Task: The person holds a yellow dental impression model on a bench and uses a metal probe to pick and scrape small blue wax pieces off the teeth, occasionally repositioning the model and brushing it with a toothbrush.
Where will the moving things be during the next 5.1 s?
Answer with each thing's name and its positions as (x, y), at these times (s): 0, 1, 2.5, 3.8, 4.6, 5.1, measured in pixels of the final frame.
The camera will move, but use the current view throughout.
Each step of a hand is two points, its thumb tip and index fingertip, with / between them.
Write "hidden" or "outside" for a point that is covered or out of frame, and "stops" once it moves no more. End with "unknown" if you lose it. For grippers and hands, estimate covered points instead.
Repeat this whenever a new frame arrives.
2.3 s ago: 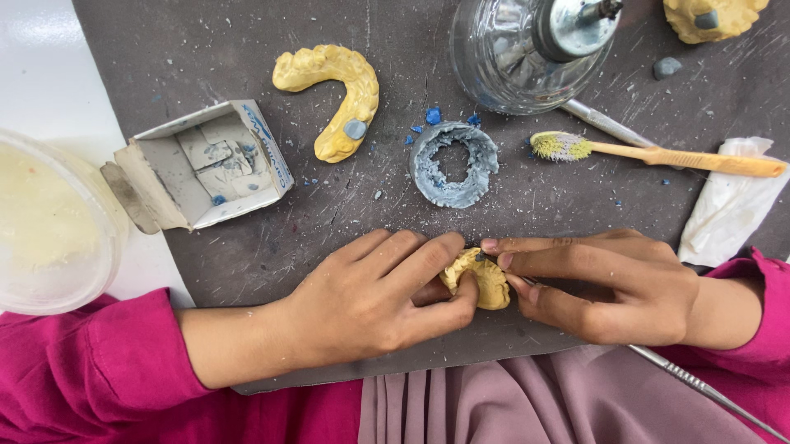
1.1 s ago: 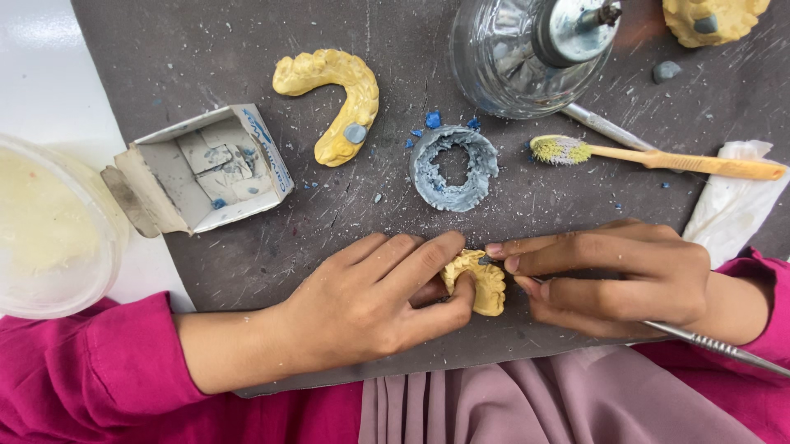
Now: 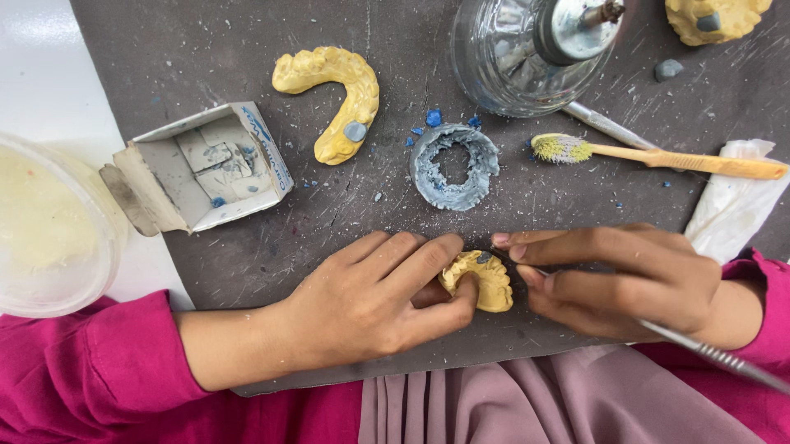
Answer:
thin double-ended metal probe: (642, 322) (640, 309) (634, 328) (646, 218) (645, 220) (643, 230)
right hand: (527, 285)/(552, 277) (521, 276)/(556, 275) (526, 289)/(534, 280) (535, 253)/(561, 236) (537, 256)/(562, 237) (533, 263)/(558, 242)

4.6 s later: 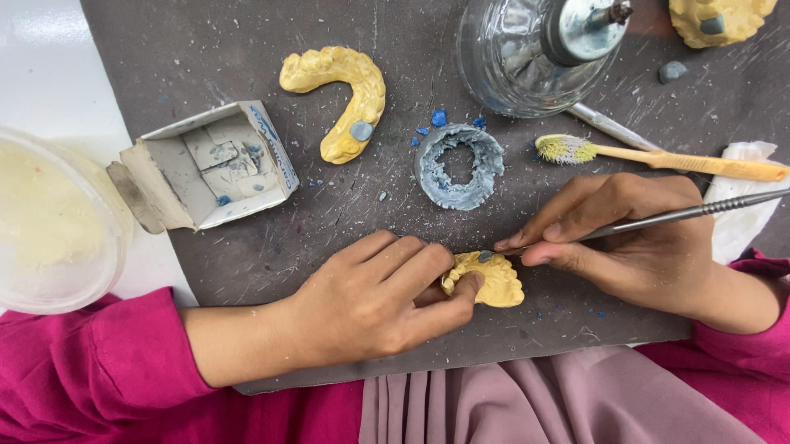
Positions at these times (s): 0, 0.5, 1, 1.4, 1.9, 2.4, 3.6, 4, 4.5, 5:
thin double-ended metal probe: (648, 221) (646, 231) (648, 305) (644, 315) (641, 332) (634, 343) (632, 348) stops
left hand: (446, 292)/(465, 284) (449, 294)/(464, 285) (450, 298)/(465, 285) (454, 301)/(477, 276) (446, 306)/(475, 275) stops
right hand: (540, 257)/(565, 238) (536, 264)/(561, 242) (534, 289)/(552, 269) (559, 296)/(565, 278) (558, 305)/(556, 289) (548, 307)/(558, 293) (544, 304)/(564, 298) (540, 300)/(561, 297) (554, 309)/(567, 300) (546, 308)/(563, 299)

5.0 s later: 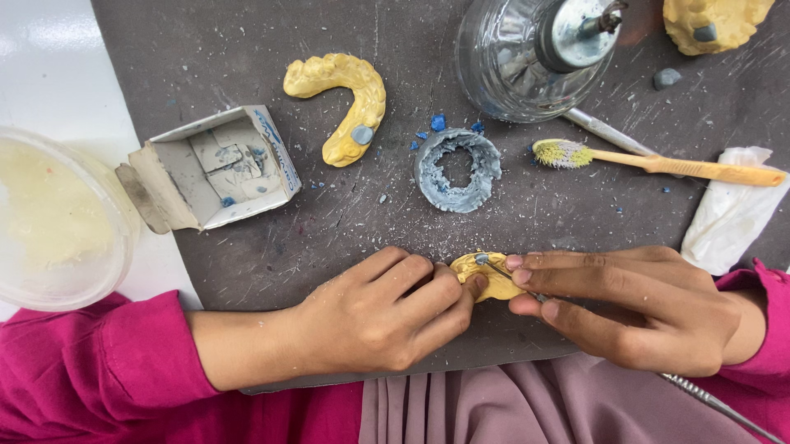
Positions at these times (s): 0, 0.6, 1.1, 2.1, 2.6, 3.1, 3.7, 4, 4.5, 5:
yellow dental model with palate: (486, 276) (486, 275) (485, 275) (487, 275) (494, 269) (486, 273) (488, 254) (476, 236) (472, 225) (468, 224)
thin double-ended metal probe: (630, 353) (628, 351) (628, 353) (629, 353) (667, 274) (723, 211) (656, 200) (657, 194) (657, 203) (629, 180)
yellow-orange toothbrush: (658, 164) (658, 164) (658, 164) (658, 164) (658, 164) (656, 162) (649, 210) (642, 206) (634, 215) (614, 196)
left hand: (445, 311)/(458, 290) (442, 309)/(459, 289) (444, 308)/(459, 289) (445, 310)/(460, 290) (441, 290)/(478, 269) (437, 283)/(471, 274) (465, 282)/(475, 238) (457, 260)/(486, 255) (447, 285)/(475, 267) (436, 281)/(460, 260)
right hand: (544, 311)/(560, 301) (544, 311)/(559, 299) (541, 309)/(562, 301) (542, 306)/(562, 300) (572, 289)/(606, 272) (636, 177)/(633, 166) (604, 210)/(615, 185) (609, 205)/(627, 181) (605, 210)/(625, 191) (574, 211)/(571, 188)

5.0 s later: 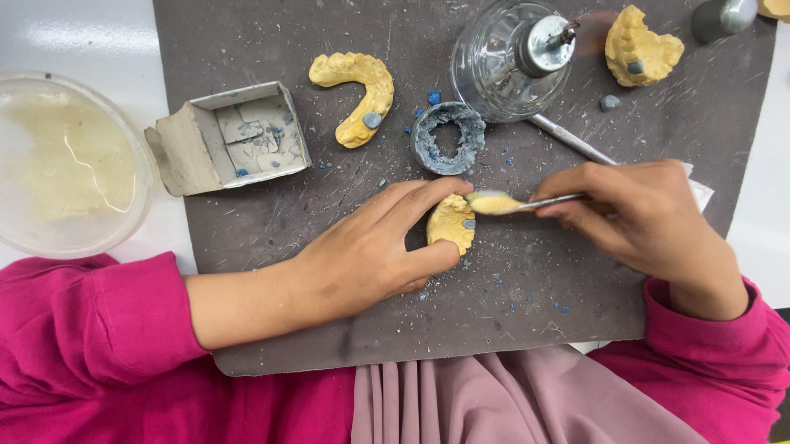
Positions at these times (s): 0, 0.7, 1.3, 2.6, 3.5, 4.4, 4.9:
yellow dental model with palate: (451, 224) (452, 226) (450, 225) (443, 242) (435, 243) (447, 250) (449, 253)
thin double-ended metal probe: (586, 194) (578, 218) (565, 216) (594, 191) (585, 196) (610, 242) (619, 284)
yellow-orange toothbrush: (574, 205) (593, 227) (571, 225) (591, 201) (592, 166) (594, 120) (594, 120)
left hand: (419, 279)/(443, 255) (425, 275)/(438, 257) (425, 280)/(443, 255) (422, 275)/(468, 216) (427, 278)/(466, 200) (437, 286)/(481, 197) (436, 290)/(486, 206)
right hand: (542, 220)/(539, 199) (533, 233)/(529, 211) (529, 242)/(524, 224) (564, 203)/(568, 188) (589, 214)/(594, 186) (525, 254)/(545, 233) (548, 290)/(560, 287)

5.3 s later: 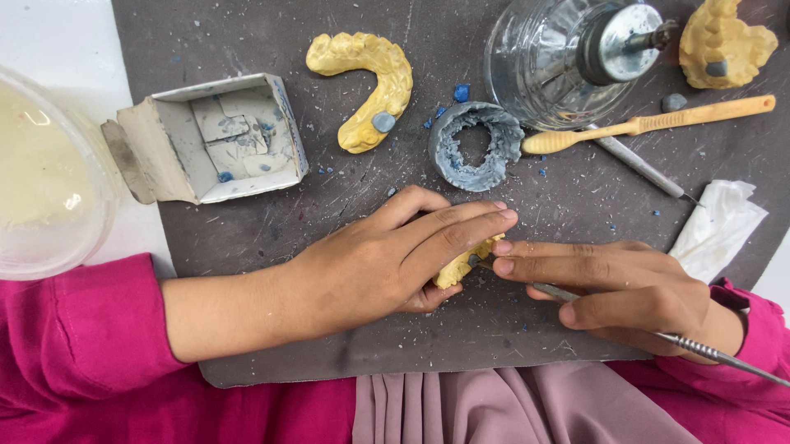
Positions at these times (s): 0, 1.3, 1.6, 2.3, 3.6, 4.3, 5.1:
yellow dental model with palate: (462, 261) (463, 264) (462, 265) (461, 264) (461, 264) (461, 264) (455, 244)
thin double-ended metal probe: (636, 324) (633, 340) (632, 342) (632, 330) (637, 325) (634, 325) (626, 300)
left hand: (444, 291)/(508, 214) (438, 304)/(505, 219) (437, 303)/(500, 219) (437, 305)/(498, 221) (437, 302)/(499, 219) (435, 303)/(495, 220) (438, 278)/(482, 205)
right hand: (558, 308)/(580, 308) (535, 299)/(564, 302) (539, 295)/(563, 298) (544, 293)/(564, 297) (528, 289)/(563, 294) (531, 289)/(565, 289) (512, 270)/(550, 266)

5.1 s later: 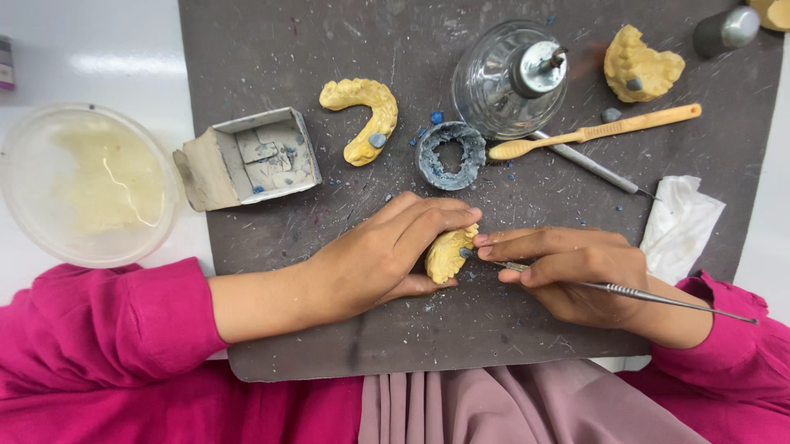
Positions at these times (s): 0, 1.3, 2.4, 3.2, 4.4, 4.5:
yellow dental model with palate: (451, 253) (427, 235) (428, 243) (428, 249) (436, 258) (436, 257)
thin double-ended metal probe: (605, 287) (554, 214) (569, 216) (568, 241) (597, 227) (592, 227)
left hand: (440, 288)/(470, 215) (428, 270)/(439, 201) (427, 275)/(442, 209) (431, 288)/(437, 213) (433, 289)/(436, 230) (435, 292)/(436, 231)
right hand: (504, 273)/(533, 261) (484, 240)/(498, 226) (491, 246)/(508, 233) (492, 262)/(501, 250) (553, 244)/(518, 220) (514, 236)/(503, 218)

